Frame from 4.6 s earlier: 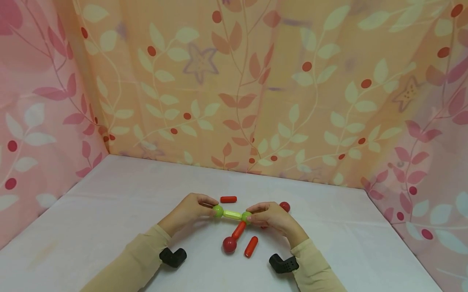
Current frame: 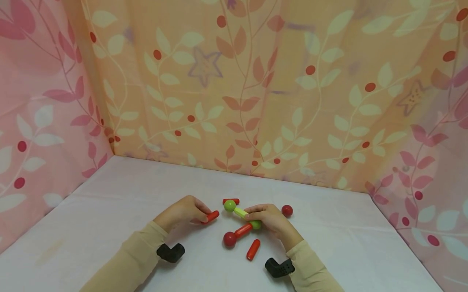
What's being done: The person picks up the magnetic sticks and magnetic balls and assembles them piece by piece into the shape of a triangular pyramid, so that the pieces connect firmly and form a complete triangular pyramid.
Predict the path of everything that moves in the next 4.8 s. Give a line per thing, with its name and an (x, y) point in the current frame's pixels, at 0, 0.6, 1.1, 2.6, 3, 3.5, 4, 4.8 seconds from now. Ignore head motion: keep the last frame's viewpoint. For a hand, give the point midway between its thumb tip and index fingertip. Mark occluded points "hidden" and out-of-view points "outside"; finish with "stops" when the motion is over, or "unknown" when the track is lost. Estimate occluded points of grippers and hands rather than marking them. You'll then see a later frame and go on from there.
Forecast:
red magnetic stick: (211, 217) (218, 222) (221, 223) (224, 224) (224, 225) (227, 222) stops
left hand: (207, 220) (216, 227) (220, 227) (223, 228) (224, 230) (224, 235) (224, 237) (223, 233)

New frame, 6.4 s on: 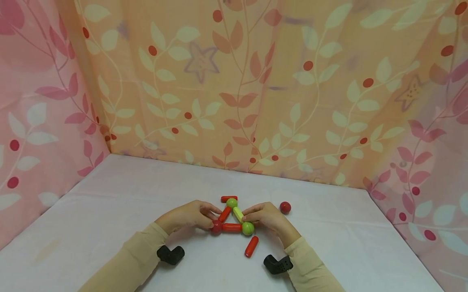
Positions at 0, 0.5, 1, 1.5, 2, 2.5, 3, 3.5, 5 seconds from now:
red magnetic stick: (229, 198) (229, 198) (229, 198) (229, 198) (229, 198) (229, 198) (229, 198) (230, 200) (209, 209)
red magnetic stick: hidden hidden hidden (270, 219) (270, 219) (270, 219) (270, 219) (267, 218) (260, 213)
left hand: (216, 222) (216, 222) (216, 222) (214, 212) (218, 195) (223, 194) (226, 197) (227, 200) (203, 212)
right hand: (242, 218) (242, 217) (243, 218) (257, 200) (277, 205) (279, 215) (274, 218) (267, 218) (259, 213)

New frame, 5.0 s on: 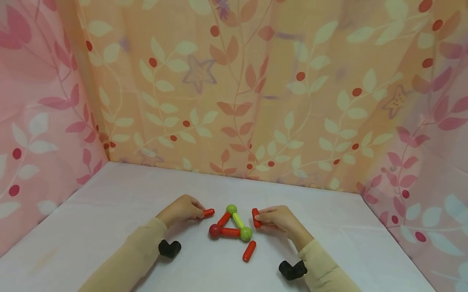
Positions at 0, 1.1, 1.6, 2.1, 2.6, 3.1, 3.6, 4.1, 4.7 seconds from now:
red magnetic stick: (207, 213) (216, 212) (221, 214) (224, 213) (222, 214) stops
red magnetic stick: (257, 217) (246, 217) stops
left hand: (201, 217) (212, 216) (217, 218) (219, 216) (218, 219) (219, 221) (219, 222) (219, 222) (213, 228)
right hand: (256, 217) (245, 216) (243, 216) (242, 216) (242, 217) (243, 217) (242, 217) (241, 217) (252, 221)

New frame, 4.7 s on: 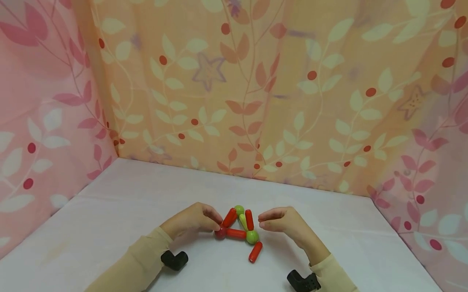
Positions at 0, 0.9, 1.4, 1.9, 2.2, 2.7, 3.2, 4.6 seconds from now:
red magnetic stick: (255, 252) (255, 252) (254, 256) (254, 257) (257, 256) (256, 241) (260, 225) (257, 203)
left hand: (219, 228) (219, 229) (220, 229) (220, 230) (220, 229) (220, 229) (220, 230) (220, 218)
right hand: (259, 222) (261, 243) (260, 250) (258, 257) (261, 256) (260, 244) (262, 227) (258, 206)

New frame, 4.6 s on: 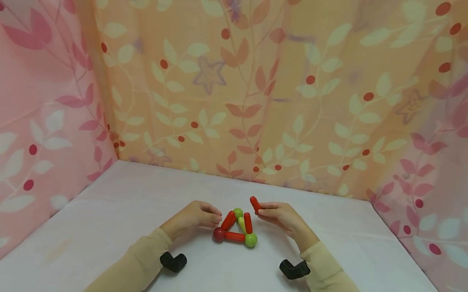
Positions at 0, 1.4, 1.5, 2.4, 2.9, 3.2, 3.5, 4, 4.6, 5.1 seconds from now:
red magnetic stick: (256, 205) (242, 206) (239, 205) (238, 207) (240, 210) stops
left hand: (219, 221) (237, 200) (236, 201) (238, 208) (241, 214) (239, 214) (232, 218) stops
right hand: (257, 208) (246, 206) (248, 208) (247, 219) (247, 222) (246, 222) (246, 222) (245, 223) (244, 219) (242, 220)

